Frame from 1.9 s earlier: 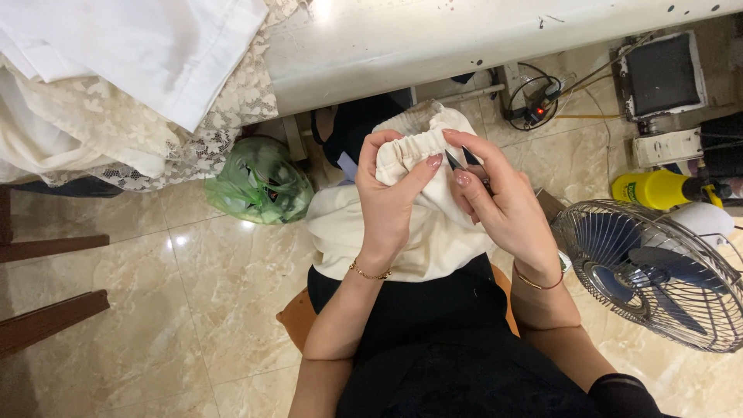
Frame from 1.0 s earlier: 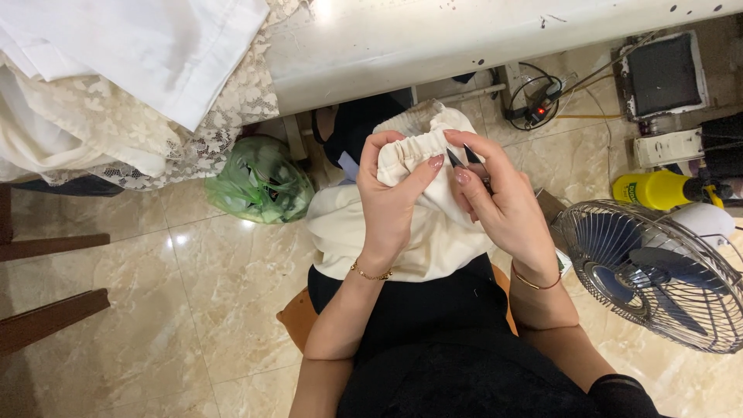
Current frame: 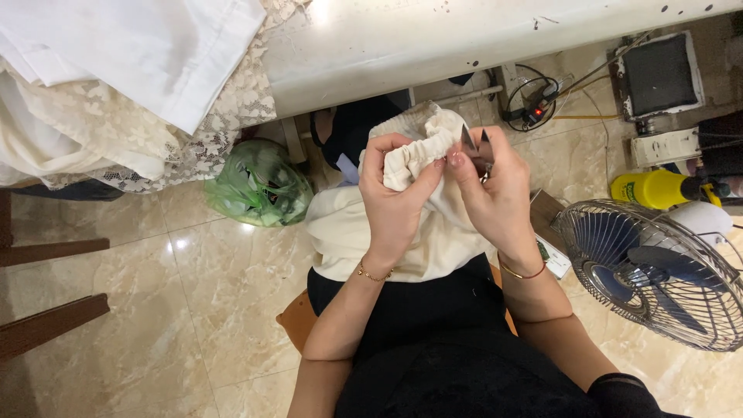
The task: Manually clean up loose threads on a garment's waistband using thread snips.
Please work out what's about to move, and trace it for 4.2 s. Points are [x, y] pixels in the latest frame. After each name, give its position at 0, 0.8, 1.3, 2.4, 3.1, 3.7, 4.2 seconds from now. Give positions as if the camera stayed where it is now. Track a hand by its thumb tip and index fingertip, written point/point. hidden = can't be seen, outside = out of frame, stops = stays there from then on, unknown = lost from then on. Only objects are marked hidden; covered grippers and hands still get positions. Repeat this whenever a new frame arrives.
metal thread snips: [478, 152] [469, 160] [456, 167] [458, 164] stops
left hand: [437, 162]/[413, 148] [428, 157]/[406, 142] stops
right hand: [451, 153]/[461, 143] [461, 166]/[455, 136] [449, 174]/[440, 132] stops

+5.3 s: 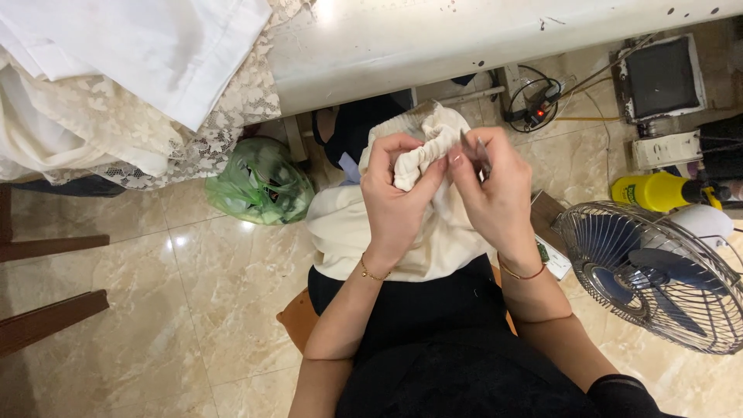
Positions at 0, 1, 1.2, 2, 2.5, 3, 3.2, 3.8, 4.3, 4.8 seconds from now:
metal thread snips: [476, 158] [472, 163] [465, 186] [474, 165] [491, 161] [473, 159] [472, 157] [484, 152] stops
left hand: [440, 160]/[419, 144] [438, 161]/[416, 145] [434, 156]/[412, 142] [438, 160]/[417, 144] [429, 157]/[404, 139] [435, 163]/[409, 139] stops
right hand: [453, 153]/[467, 147] [446, 155]/[458, 154] [441, 171]/[449, 169] [450, 154]/[461, 149] [465, 166]/[482, 136] [454, 165]/[468, 141] [457, 164]/[469, 145] [462, 156]/[482, 131] stops

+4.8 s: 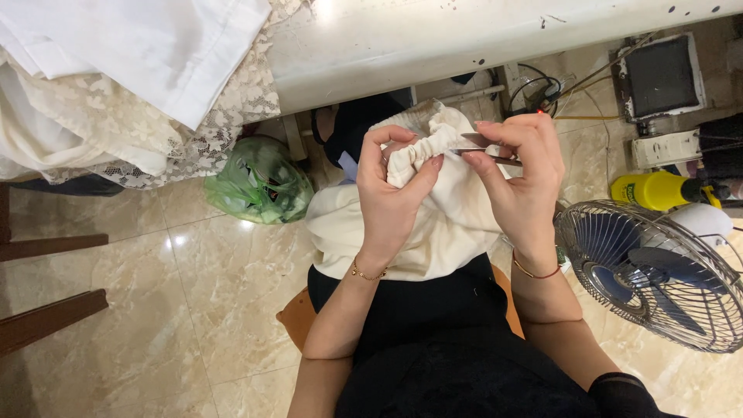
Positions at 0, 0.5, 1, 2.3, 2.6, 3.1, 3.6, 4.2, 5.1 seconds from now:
metal thread snips: [486, 150] [492, 186] [473, 188] [462, 167] stops
left hand: [437, 160]/[412, 138] [439, 161]/[413, 140] [447, 165]/[426, 149] [420, 148]/[405, 131] [417, 149]/[405, 135] [413, 152]/[403, 133] [414, 152]/[404, 132] [420, 150]/[404, 129] [421, 153]/[401, 135]
right hand: [465, 152]/[485, 127] [452, 160]/[468, 147] [456, 154]/[469, 154] [453, 178]/[447, 129] stops

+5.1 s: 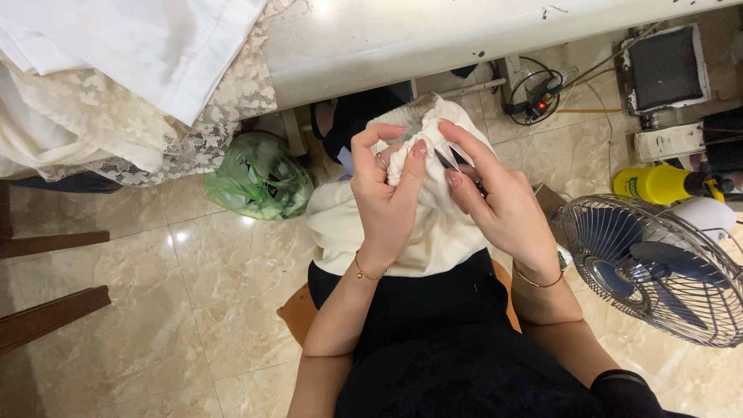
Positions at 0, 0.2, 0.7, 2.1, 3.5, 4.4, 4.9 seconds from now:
metal thread snips: [461, 166] [461, 166] [459, 167] [492, 158] [469, 165] [471, 162] [488, 154]
left hand: [419, 151]/[399, 134] [420, 152]/[400, 135] [419, 152]/[399, 138] [426, 151]/[401, 135] [425, 154]/[402, 140] [428, 154]/[402, 138] [435, 156]/[412, 139]
right hand: [449, 178]/[445, 124] [450, 177]/[447, 125] [448, 177]/[446, 125] [466, 163]/[468, 130] [456, 175]/[451, 132] [460, 171]/[454, 133] [454, 149]/[468, 139]

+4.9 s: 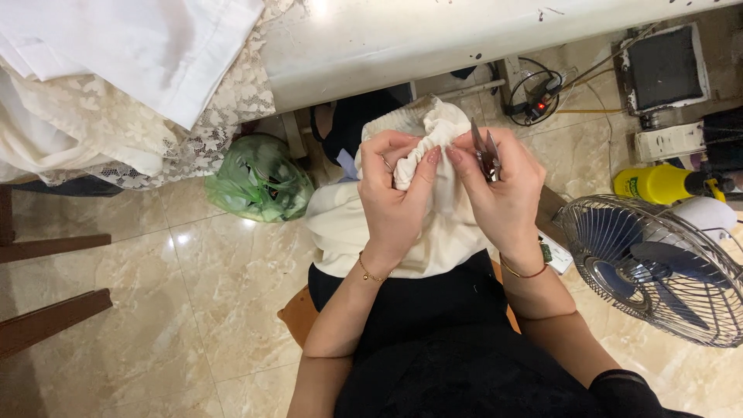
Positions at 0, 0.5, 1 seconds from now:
left hand: [433, 156]/[410, 139] [443, 161]/[416, 140] [446, 166]/[424, 154]

